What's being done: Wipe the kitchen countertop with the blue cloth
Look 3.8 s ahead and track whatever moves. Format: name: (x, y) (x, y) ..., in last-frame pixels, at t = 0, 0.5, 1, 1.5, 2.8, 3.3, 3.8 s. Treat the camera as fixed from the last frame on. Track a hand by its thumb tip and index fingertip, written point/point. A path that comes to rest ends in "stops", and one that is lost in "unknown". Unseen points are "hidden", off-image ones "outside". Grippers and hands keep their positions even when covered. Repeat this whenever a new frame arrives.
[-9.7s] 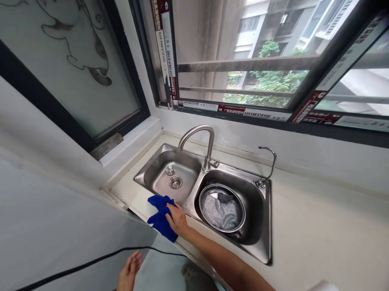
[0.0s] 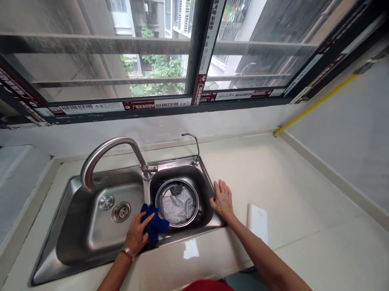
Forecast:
blue cloth: (154, 224) (151, 179) (143, 180) (152, 208) hidden hidden outside
left hand: (143, 233)/(153, 214) (148, 182)/(142, 176) (139, 182)/(138, 174) (144, 212)/(149, 199) unknown
right hand: (214, 197)/(215, 183) (214, 197)/(215, 182) (215, 197)/(215, 182) (215, 197)/(216, 183) (215, 200)/(218, 182) (250, 264)/(226, 251) outside

